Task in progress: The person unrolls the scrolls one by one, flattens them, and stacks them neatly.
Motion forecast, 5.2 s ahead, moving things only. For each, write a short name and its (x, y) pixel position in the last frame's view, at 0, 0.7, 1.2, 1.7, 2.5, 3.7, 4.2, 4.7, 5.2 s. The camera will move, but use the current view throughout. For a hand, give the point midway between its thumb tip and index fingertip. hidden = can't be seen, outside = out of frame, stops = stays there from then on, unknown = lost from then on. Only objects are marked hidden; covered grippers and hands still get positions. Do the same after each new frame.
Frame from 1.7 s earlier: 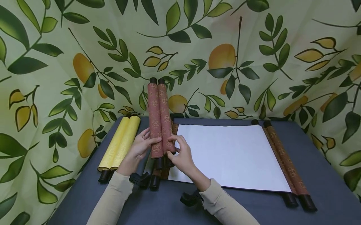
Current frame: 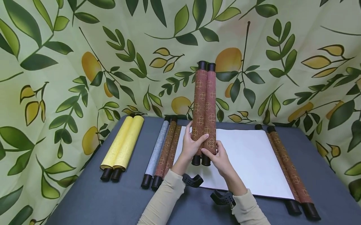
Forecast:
reddish-brown patterned scroll: (205, 111) (212, 111) (212, 110) (212, 110) (214, 106) stops
left hand: (203, 127) (209, 131) (207, 133) (208, 138) (206, 132) (204, 133) stops
right hand: (207, 147) (214, 148) (214, 148) (214, 146) (217, 141) (220, 142) (222, 140) (224, 140) (227, 140)

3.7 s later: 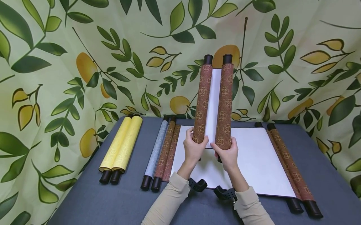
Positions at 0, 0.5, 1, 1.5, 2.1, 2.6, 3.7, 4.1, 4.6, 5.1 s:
reddish-brown patterned scroll: (213, 106) (212, 105) (215, 105) (215, 106) (214, 106) (215, 104) stops
left hand: (203, 132) (202, 131) (202, 130) (201, 131) (200, 132) (199, 130) (195, 128) (196, 128) (195, 127) (193, 128)
right hand: (220, 142) (222, 139) (223, 139) (227, 140) (228, 141) (229, 139) (235, 136) (240, 136) (244, 135) (239, 138)

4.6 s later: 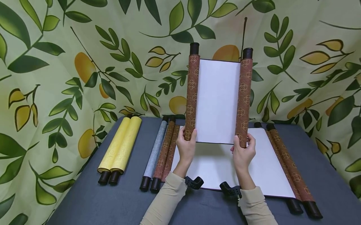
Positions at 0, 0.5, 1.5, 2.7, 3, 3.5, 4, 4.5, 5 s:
reddish-brown patterned scroll: (218, 101) (215, 102) (214, 100) (214, 109) (213, 112) (210, 116) (210, 118) stops
left hand: (194, 128) (192, 128) (187, 125) (187, 128) (185, 132) (180, 137) (180, 137) stops
right hand: (243, 135) (239, 138) (241, 137) (242, 139) (243, 141) (244, 144) (245, 148) (245, 149) (248, 149)

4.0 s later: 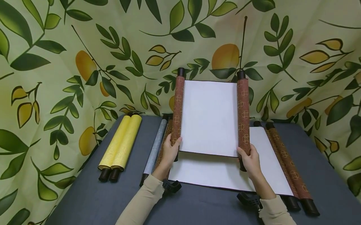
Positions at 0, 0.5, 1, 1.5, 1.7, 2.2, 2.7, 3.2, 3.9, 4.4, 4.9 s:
left hand: (180, 135) (181, 138) (181, 138) (179, 137) (179, 138) (176, 138) (176, 138) (176, 136) (174, 135) (172, 134) (170, 133)
right hand: (244, 146) (244, 147) (247, 147) (248, 146) (248, 148) (252, 148) (250, 147) (251, 147) (254, 146) stops

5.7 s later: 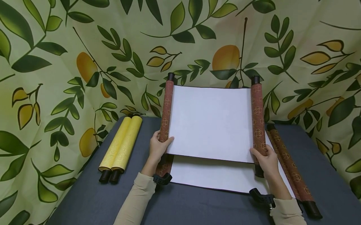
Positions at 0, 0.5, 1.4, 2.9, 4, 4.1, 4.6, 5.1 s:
left hand: (168, 134) (167, 133) (167, 135) (162, 133) (157, 132) stops
right hand: (258, 147) (261, 147) (265, 148) (268, 146) (274, 146) (274, 146) (275, 145) (277, 146)

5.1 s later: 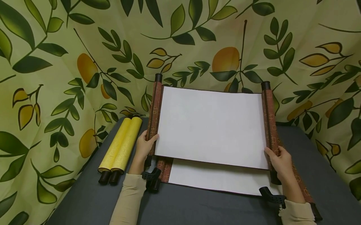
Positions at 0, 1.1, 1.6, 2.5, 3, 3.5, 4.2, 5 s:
reddish-brown patterned scroll: (212, 126) (213, 127) (213, 127) (212, 125) (212, 126) (213, 126) (219, 129) (233, 139)
left hand: (156, 132) (154, 133) (153, 133) (152, 132) (150, 131) (151, 131) (155, 133) (170, 141)
right hand: (277, 147) (282, 147) (282, 147) (284, 147) (283, 147) (283, 147) (295, 148) (318, 153)

